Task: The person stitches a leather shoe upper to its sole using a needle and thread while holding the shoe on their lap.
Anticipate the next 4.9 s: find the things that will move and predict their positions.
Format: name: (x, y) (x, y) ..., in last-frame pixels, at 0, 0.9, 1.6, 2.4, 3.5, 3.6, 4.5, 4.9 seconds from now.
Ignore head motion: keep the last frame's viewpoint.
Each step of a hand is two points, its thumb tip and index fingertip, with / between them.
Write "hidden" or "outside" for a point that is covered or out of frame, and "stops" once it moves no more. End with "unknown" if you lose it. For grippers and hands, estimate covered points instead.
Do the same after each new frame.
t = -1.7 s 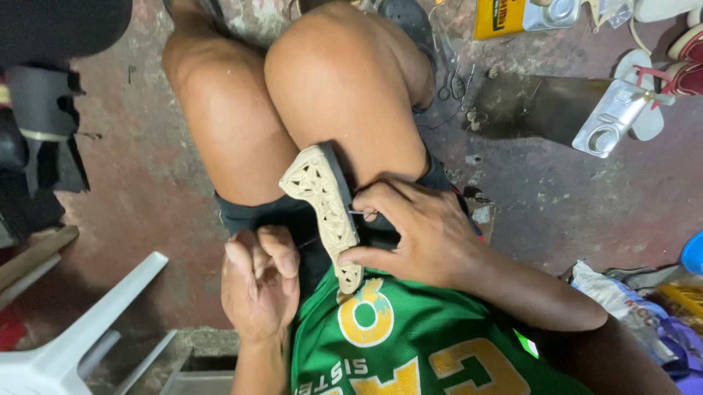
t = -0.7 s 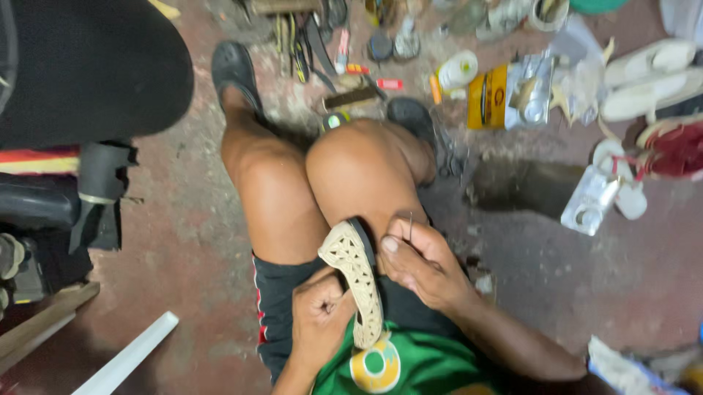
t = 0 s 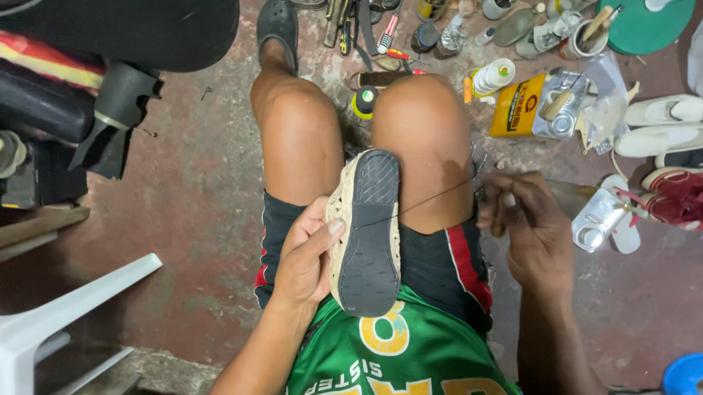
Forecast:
cream cut-out shoe with black sole: (366, 233) (370, 224) (369, 223) (379, 224) (395, 228) (396, 230) (391, 226) (390, 233)
stitching awl with wooden handle: (500, 214) (383, 228) (408, 225) (401, 226) (453, 226) (456, 226) (455, 226) (455, 232)
left hand: (338, 225)/(351, 205) (350, 225)/(362, 208) (366, 233)/(367, 208) (379, 232)/(382, 213) (380, 249)/(378, 233) (379, 243)/(375, 233) (202, 210)/(185, 209) (375, 247)/(370, 237)
right hand: (501, 197)/(488, 181) (404, 243)/(383, 218) (427, 233)/(402, 216) (416, 234)/(404, 221) (426, 232)/(416, 221) (430, 229)/(421, 221) (434, 232)/(419, 222) (433, 237)/(419, 227)

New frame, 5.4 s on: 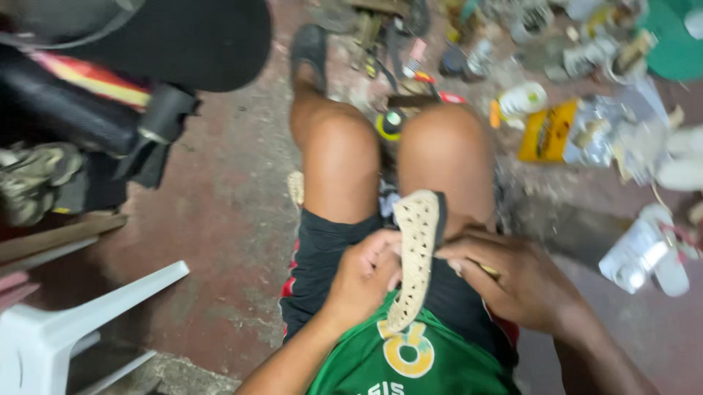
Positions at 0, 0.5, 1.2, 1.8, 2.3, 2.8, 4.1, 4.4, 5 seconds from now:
cream cut-out shoe with black sole: (417, 258) (421, 253) (426, 246) (398, 233) (396, 209) (403, 215) (404, 243) stops
stitching awl with wooden handle: (483, 268) (446, 254) (469, 244) (488, 235) (496, 247) (506, 261) hidden (453, 255) (450, 255)
dark sewing thread: hidden (486, 218) (461, 225) (443, 229) (450, 240) (460, 253) (446, 247) (443, 251) (376, 245)
left hand: (401, 247)/(416, 243) (412, 255)/(415, 252) (400, 243)/(410, 234) (410, 255)/(373, 200) (415, 249)/(421, 238) (415, 262)/(431, 229) (366, 232)/(370, 214) (400, 257)/(399, 239) (348, 248)/(320, 274)
right hand: (457, 261)/(441, 249) (461, 265)/(448, 245) (435, 255)/(468, 255) (458, 234)/(485, 237) (433, 271)/(452, 252) (465, 272)/(467, 267) (460, 260)/(460, 215) (402, 264)/(449, 200) (404, 260)/(440, 199)

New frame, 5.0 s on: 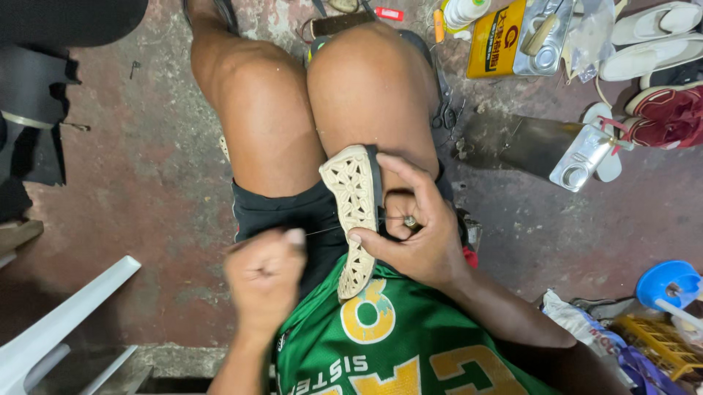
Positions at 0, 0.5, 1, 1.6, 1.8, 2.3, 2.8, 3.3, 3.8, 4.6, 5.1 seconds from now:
cream cut-out shoe with black sole: (358, 217) (363, 219) (355, 216) (356, 215) (355, 213) (364, 223) (351, 216) (344, 228) (348, 225) (353, 217) (366, 216)
stitching awl with wooden handle: (408, 222) (411, 225) (420, 219) (430, 212) (433, 205) (439, 185) (437, 207) (412, 221) (385, 236) (393, 213) (443, 215)
dark sewing thread: (323, 230) (392, 212) (392, 209) (393, 210) (441, 192) (444, 151) (428, 167) (414, 181) (427, 170) stops
left hand: (295, 236)/(270, 272) (313, 230)/(302, 200) (359, 228)/(349, 231) (349, 235)/(351, 224) (354, 223)/(353, 221) (370, 231)/(355, 236) (334, 222)/(335, 208) (318, 227)/(333, 193) (332, 230)/(342, 199) (351, 221)/(354, 204) (367, 221)/(368, 200)
right hand: (359, 237)/(386, 160) (366, 253)/(394, 152) (382, 262)/(398, 165) (408, 222)/(411, 217) (460, 175)/(451, 189) (413, 178)/(418, 198) (446, 175)/(418, 172) (456, 211)/(451, 200) (390, 237)/(365, 215) (413, 225)/(388, 205) (413, 220)/(394, 212)

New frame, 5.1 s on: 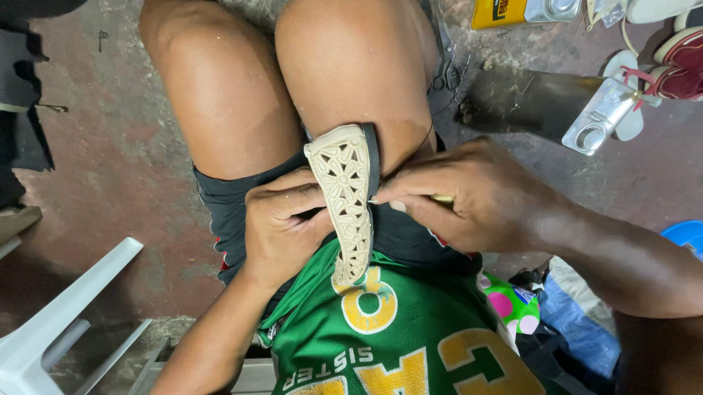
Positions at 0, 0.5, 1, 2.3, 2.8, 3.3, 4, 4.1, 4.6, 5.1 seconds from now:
cream cut-out shoe with black sole: (348, 202) (346, 200) (345, 212) (343, 209) (360, 212) (361, 207) (367, 202) (368, 207) (341, 213) (333, 205)
stitching awl with wooden handle: (434, 199) (406, 202) (426, 207) (380, 207) (435, 206) (437, 199) (441, 192) (447, 197) (424, 209) (371, 207)
left hand: (350, 207)/(349, 184) (350, 204)/(344, 185) (182, 219)/(195, 225) (332, 207)/(344, 203) (170, 213)/(182, 210) (340, 245)/(326, 194) (321, 252)/(295, 203) (334, 236)/(322, 224) (301, 205)/(324, 200) (330, 213)/(332, 205)
right hand: (400, 205)/(379, 197) (386, 206)/(384, 200) (397, 206)/(376, 196) (400, 215)/(375, 197) (418, 209)/(393, 197) (408, 205)/(388, 194) (414, 200)/(396, 194) (416, 203)/(399, 195) (401, 212)/(375, 202) (391, 216)/(370, 198)

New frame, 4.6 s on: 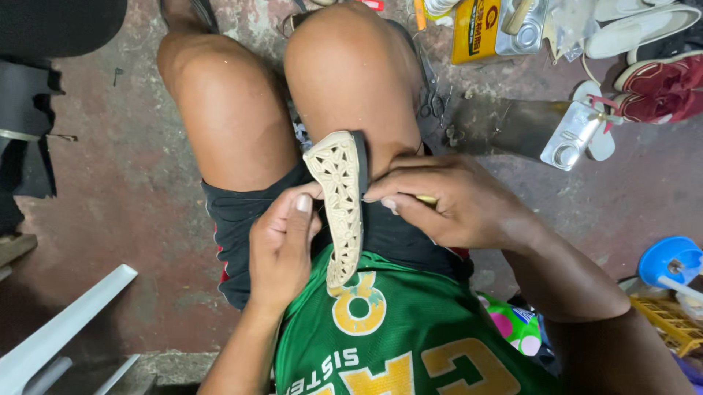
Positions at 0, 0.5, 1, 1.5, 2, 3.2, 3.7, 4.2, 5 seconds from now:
cream cut-out shoe with black sole: (342, 206) (335, 198) (337, 195) (335, 176) (332, 165) (343, 153) (337, 157) (346, 192) (345, 200)
stitching awl with wooden handle: (417, 200) (370, 197) hidden hidden hidden hidden (613, 84) (415, 202) (398, 199)
dark sewing thread: (418, 148) (417, 146) (407, 157) (396, 168) (384, 181) (362, 199) (379, 200) (395, 201) (314, 213)
left hand: (305, 199)/(325, 196) (331, 208)/(333, 201) (327, 198)/(329, 181) (357, 206)/(296, 154) (375, 214)/(362, 187) (385, 227)/(370, 142) (387, 233)/(369, 152) (321, 209)/(310, 182) (282, 216)/(252, 256)
right hand: (396, 203)/(373, 194) (388, 205)/(369, 189) (362, 200)/(380, 185) (371, 192)/(412, 169) (393, 209)/(432, 186) (374, 212)/(377, 203) (603, 86)/(627, 73) (407, 191)/(391, 156) (350, 220)/(371, 137)

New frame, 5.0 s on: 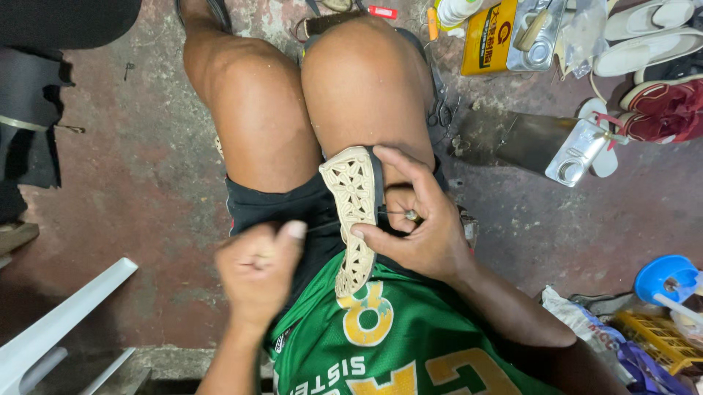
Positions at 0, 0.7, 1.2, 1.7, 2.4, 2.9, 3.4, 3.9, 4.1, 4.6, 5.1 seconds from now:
cream cut-out shoe with black sole: (358, 217) (369, 223) (358, 219) (357, 218) (372, 215) (337, 231) (343, 236) (342, 213) (353, 214) (370, 212) (371, 207)
stitching awl with wooden handle: (409, 215) (432, 229) (387, 201) (403, 198) (427, 192) (395, 208) (359, 226) (365, 204) (382, 203) (398, 202) (396, 203)
dark sewing thread: (324, 226) (398, 227) hidden hidden (431, 149) (422, 167) (414, 185) (414, 185) (414, 185) hidden hidden
left hand: (292, 229)/(262, 268) (357, 228)/(345, 218) (333, 215)/(321, 242) (352, 224)/(349, 215) (370, 261)/(354, 232) (302, 216)/(313, 204) (318, 221)/(334, 204) (342, 221)/(343, 200) (326, 230)/(350, 202) (366, 204)/(366, 186) (372, 203)/(368, 177)
right hand: (360, 235)/(383, 153) (404, 268)/(421, 155) (362, 252)/(386, 189) (458, 192)/(450, 196) (424, 176)/(412, 194) (451, 177)/(441, 156) (385, 235)/(364, 219) (395, 221)/(375, 200) (412, 218)/(390, 198) (425, 208)/(402, 192) (415, 206)/(402, 195)

